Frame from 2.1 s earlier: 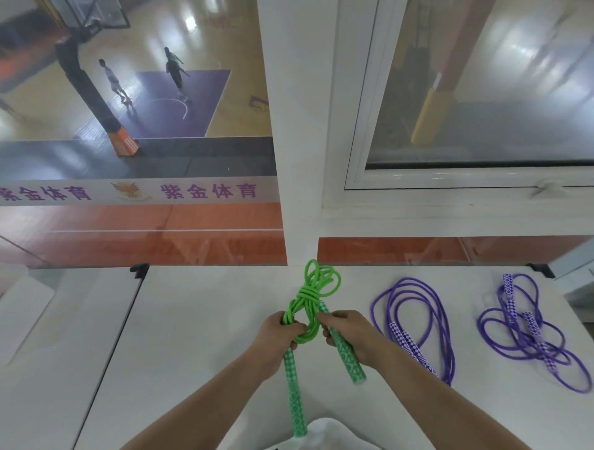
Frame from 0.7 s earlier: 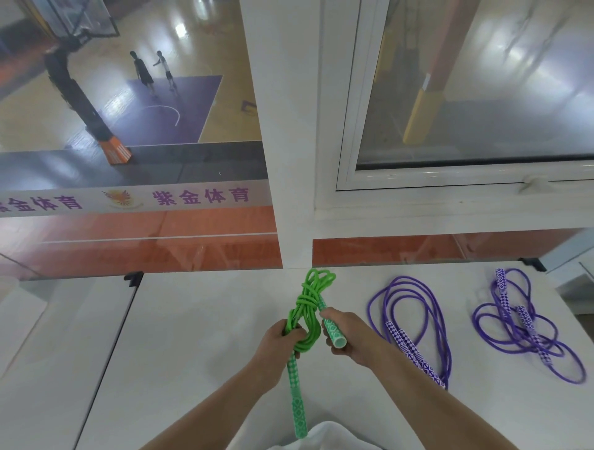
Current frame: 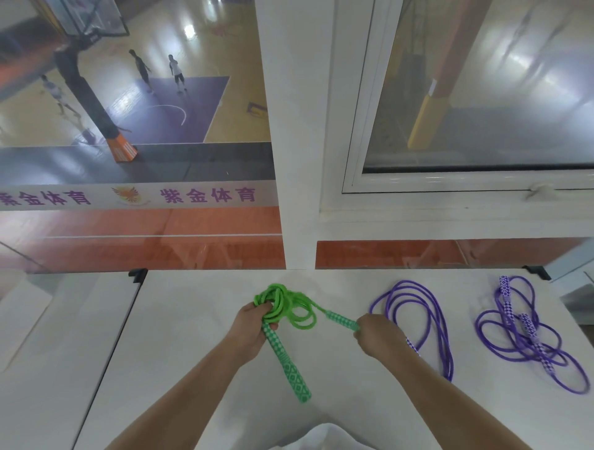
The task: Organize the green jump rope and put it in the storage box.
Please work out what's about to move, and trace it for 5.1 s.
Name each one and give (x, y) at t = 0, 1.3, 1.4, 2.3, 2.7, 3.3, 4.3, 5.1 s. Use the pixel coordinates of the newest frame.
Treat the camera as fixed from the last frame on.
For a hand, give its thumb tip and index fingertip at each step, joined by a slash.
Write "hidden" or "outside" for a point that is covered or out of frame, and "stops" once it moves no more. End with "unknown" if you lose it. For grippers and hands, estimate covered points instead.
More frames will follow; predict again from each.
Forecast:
green jump rope: (281, 304) (308, 301) (307, 298) (218, 293) (184, 316) (125, 391) outside outside
left hand: (271, 307)/(279, 307) (300, 338)/(299, 328) (300, 335)/(300, 325) (215, 313)/(215, 306) (204, 332)/(206, 331) (114, 402)/(125, 383) outside outside
right hand: (359, 331)/(364, 331) (304, 318)/(304, 311) (304, 321)/(303, 309) (296, 330)/(315, 343) (216, 356)/(219, 355) (210, 428)/(203, 427) outside outside

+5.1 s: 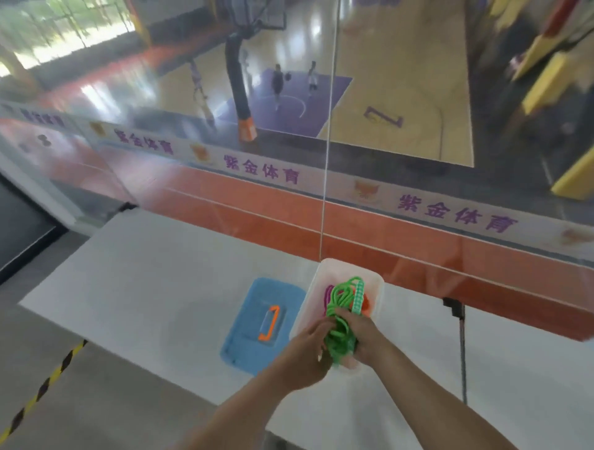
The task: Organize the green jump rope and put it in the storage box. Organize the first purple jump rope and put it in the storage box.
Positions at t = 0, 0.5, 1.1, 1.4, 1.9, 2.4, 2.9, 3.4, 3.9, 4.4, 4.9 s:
green jump rope: (343, 317) (322, 303) (326, 301) (326, 301) (326, 301) hidden hidden hidden hidden hidden hidden
left hand: (330, 349)/(336, 323) (306, 310)/(304, 292) (304, 309)/(306, 288) (337, 307)/(330, 315) outside outside outside outside outside outside outside
right hand: (332, 312)/(329, 315) (329, 296)/(341, 295) (339, 302)/(351, 297) (368, 321)/(366, 328) outside outside unknown

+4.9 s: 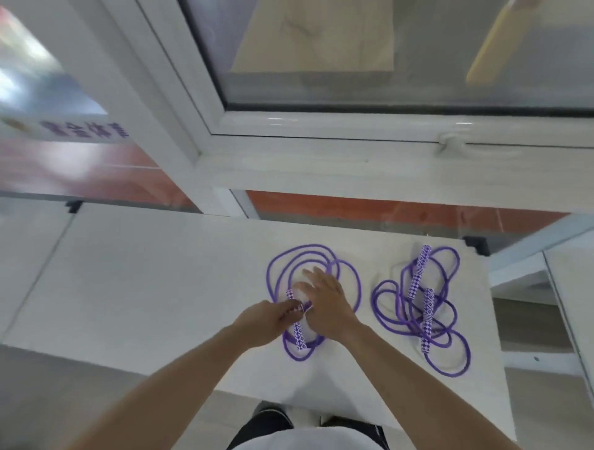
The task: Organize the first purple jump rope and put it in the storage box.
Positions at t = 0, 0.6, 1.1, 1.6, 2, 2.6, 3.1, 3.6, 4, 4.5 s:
purple jump rope: (308, 292) (281, 306) (267, 306) (271, 302) (263, 302) (264, 299) (257, 299) (262, 299) (257, 292) (265, 286)
left hand: (299, 309)/(299, 307) (194, 293)/(205, 293) (230, 302)/(242, 304) (238, 304)/(252, 313) (220, 282)/(231, 291) (233, 295)/(244, 303) (224, 284)/(227, 294) (240, 302)/(235, 310) (186, 267)/(188, 270) (241, 280)/(247, 290)
right hand: (312, 309)/(297, 289) (308, 300)/(301, 314) (253, 307)/(247, 310) (248, 303)/(245, 302) (255, 310)/(248, 323) (237, 304)/(230, 315) (249, 295)/(248, 308) (251, 285)/(261, 299) (294, 277)/(289, 289) (246, 283)/(246, 295)

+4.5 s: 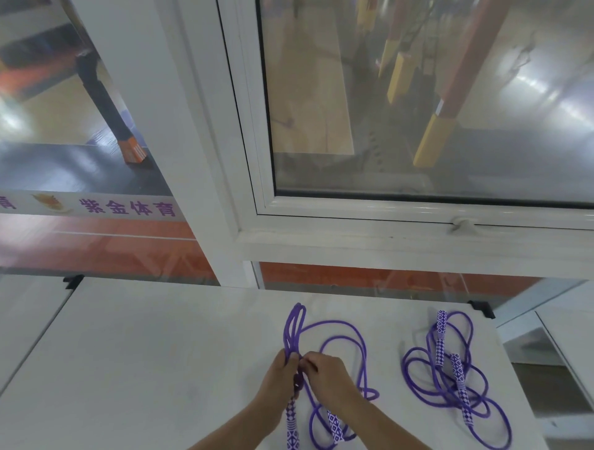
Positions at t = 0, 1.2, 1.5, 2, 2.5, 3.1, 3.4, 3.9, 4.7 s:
purple jump rope: (314, 362) (311, 362) (270, 342) (299, 340) (277, 332) (299, 329) (238, 311) (295, 320) (302, 337)
left hand: (293, 356)/(300, 367) (299, 374)/(295, 383) (237, 324)/(237, 336) (291, 340)/(302, 351) (276, 322)/(281, 327) (306, 337)/(305, 352) (241, 310)/(243, 323) (302, 330)/(308, 337) (308, 336)/(309, 354)
right hand: (301, 359)/(301, 373) (310, 352)/(323, 369) (354, 337)/(354, 351) (298, 349)/(297, 357) (308, 352)/(312, 363) (313, 330)/(323, 344) (356, 330)/(356, 344) (300, 339)/(310, 352) (309, 335)/(312, 346)

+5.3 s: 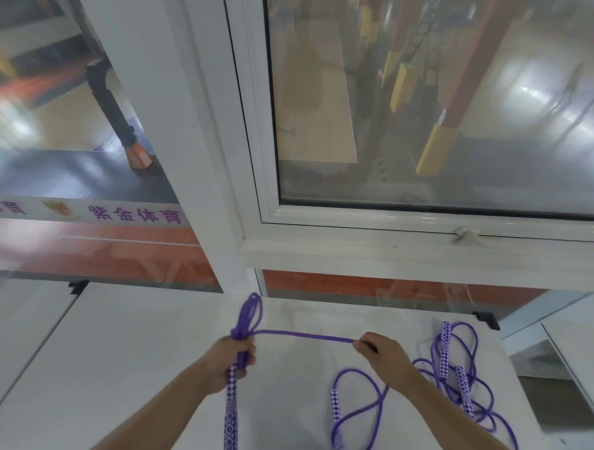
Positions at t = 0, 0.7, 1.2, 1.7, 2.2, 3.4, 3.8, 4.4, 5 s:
purple jump rope: (255, 345) (293, 364) (279, 361) (293, 385) (248, 347) (274, 356) (269, 352) (290, 369) (284, 361)
left hand: (254, 344)/(253, 347) (304, 362)/(303, 377) (288, 360)/(286, 374) (305, 402)/(299, 405) (258, 348)/(257, 356) (287, 358)/(290, 369) (281, 352)/(286, 360) (293, 392)/(284, 393) (292, 378)/(281, 381)
right hand: (355, 344)/(363, 357) (303, 375)/(295, 389) (313, 376)/(317, 389) (306, 384)/(329, 394) (332, 357)/(325, 369) (309, 384)/(310, 397) (321, 380)/(318, 392) (326, 360)/(330, 345) (307, 391)/(311, 374)

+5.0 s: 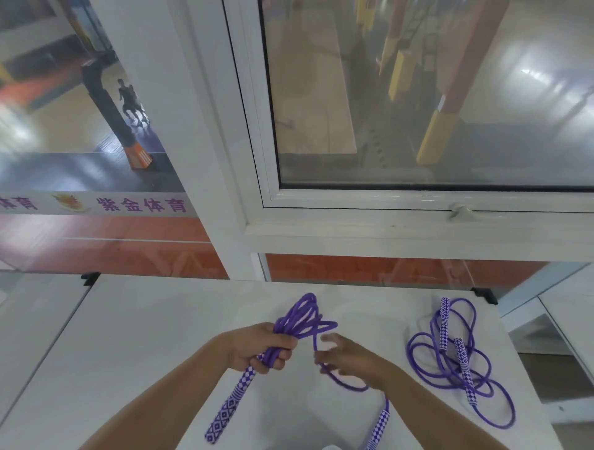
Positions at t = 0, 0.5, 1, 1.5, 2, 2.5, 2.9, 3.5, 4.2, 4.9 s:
purple jump rope: (290, 332) (291, 328) (275, 313) (325, 367) (288, 314) (306, 294) (302, 337) (293, 318) (300, 294) (299, 320)
left hand: (297, 345)/(288, 348) (293, 333)/(291, 340) (284, 316)/(284, 324) (311, 370)/(307, 367) (284, 324)/(282, 331) (315, 312)/(309, 317) (280, 338)/(279, 336) (286, 334)/(280, 341) (302, 309)/(304, 315) (295, 346)/(294, 346)
right hand: (312, 358)/(316, 345) (325, 318)/(325, 316) (308, 347)/(315, 347) (311, 327)/(318, 331) (311, 343)/(316, 354) (339, 310)/(337, 321) (314, 319)/(321, 332) (313, 335)/(327, 343) (320, 325)/(320, 335) (320, 335)/(320, 337)

